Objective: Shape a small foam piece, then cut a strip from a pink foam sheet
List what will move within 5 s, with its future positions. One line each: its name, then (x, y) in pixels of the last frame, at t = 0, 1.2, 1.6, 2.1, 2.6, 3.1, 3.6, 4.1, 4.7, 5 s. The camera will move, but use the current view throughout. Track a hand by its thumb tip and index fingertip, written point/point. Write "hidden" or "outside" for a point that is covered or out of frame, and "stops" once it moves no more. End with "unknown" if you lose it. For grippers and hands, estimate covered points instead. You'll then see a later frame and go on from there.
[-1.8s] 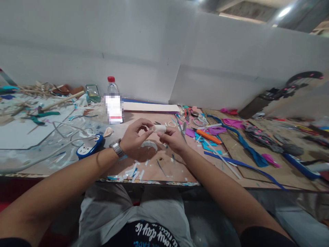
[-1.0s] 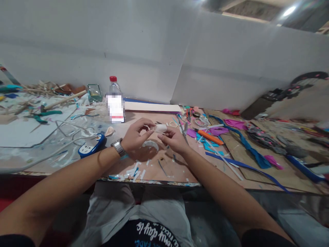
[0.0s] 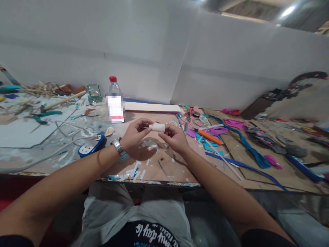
left hand: (153, 128)/(153, 124) (154, 130)/(153, 126) (153, 130)/(153, 125) (151, 127)/(150, 122) (154, 130)/(153, 126) (152, 128)/(153, 125) (155, 134)/(157, 127) (157, 134)/(154, 127) (157, 135)/(153, 126) (156, 133)/(155, 126)
right hand: (158, 133)/(158, 130) (157, 134)/(160, 141) (157, 135)/(158, 138) (159, 131)/(159, 133) (158, 134)/(155, 130) (163, 129)/(165, 126) (154, 136)/(157, 131) (155, 135)/(157, 131) (153, 137)/(152, 130) (155, 135)/(155, 130)

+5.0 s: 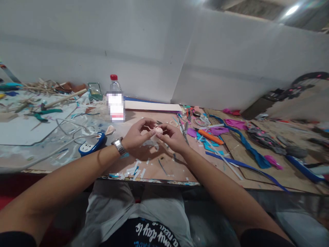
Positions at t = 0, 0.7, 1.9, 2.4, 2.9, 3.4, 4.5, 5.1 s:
left hand: (157, 132)/(156, 125) (159, 137)/(158, 142) (157, 133)/(155, 138) (159, 138)/(155, 143) (159, 134)/(156, 141) (158, 133)/(155, 139) (158, 131)/(155, 137) (158, 134)/(155, 140)
right hand: (156, 134)/(156, 129) (155, 137)/(154, 131) (156, 136)/(157, 134) (156, 136)/(156, 137) (155, 136)/(157, 138) (157, 131)/(161, 139) (158, 133)/(154, 133) (156, 134)/(155, 134)

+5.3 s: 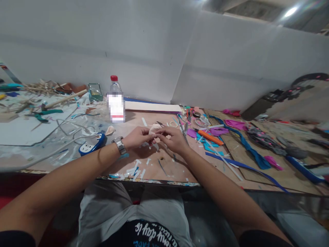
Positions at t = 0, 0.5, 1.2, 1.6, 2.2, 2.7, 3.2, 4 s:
small pale pink foam piece: (155, 129) (155, 130) (155, 132) (155, 130) (159, 133) (158, 134) (157, 139) (156, 140)
right hand: (157, 135)/(155, 135) (158, 134)/(156, 134) (157, 135)/(164, 131) (157, 134)/(163, 128) (155, 139)/(155, 127) (155, 137)/(157, 133) (156, 134)/(158, 136) (157, 136)/(158, 136)

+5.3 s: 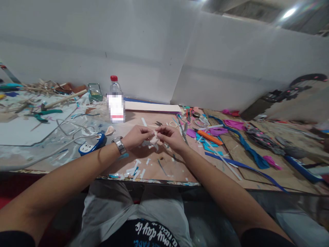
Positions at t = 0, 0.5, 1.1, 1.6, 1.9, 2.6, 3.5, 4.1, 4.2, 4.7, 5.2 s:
left hand: (156, 133)/(153, 140) (156, 133)/(151, 141) (156, 131)/(151, 141) (157, 132)/(152, 141) (158, 132)/(152, 141) (158, 134)/(155, 141) (157, 134)/(153, 142) (159, 137)/(154, 144) (159, 138)/(155, 144) (157, 136)/(153, 141) (160, 141)/(157, 140)

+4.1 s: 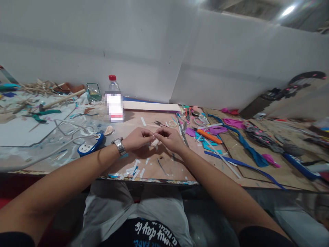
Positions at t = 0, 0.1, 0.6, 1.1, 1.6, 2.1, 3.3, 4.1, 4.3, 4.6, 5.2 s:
small pale pink foam piece: (155, 141) (155, 141) (154, 137) (152, 135) (151, 134) (152, 135) (151, 133) stops
left hand: (158, 136)/(154, 144) (158, 137)/(154, 143) (157, 135)/(152, 140) (159, 140)/(157, 139) (157, 136)/(155, 137) (159, 135)/(156, 139) (158, 137)/(157, 136) (155, 130)/(156, 133) stops

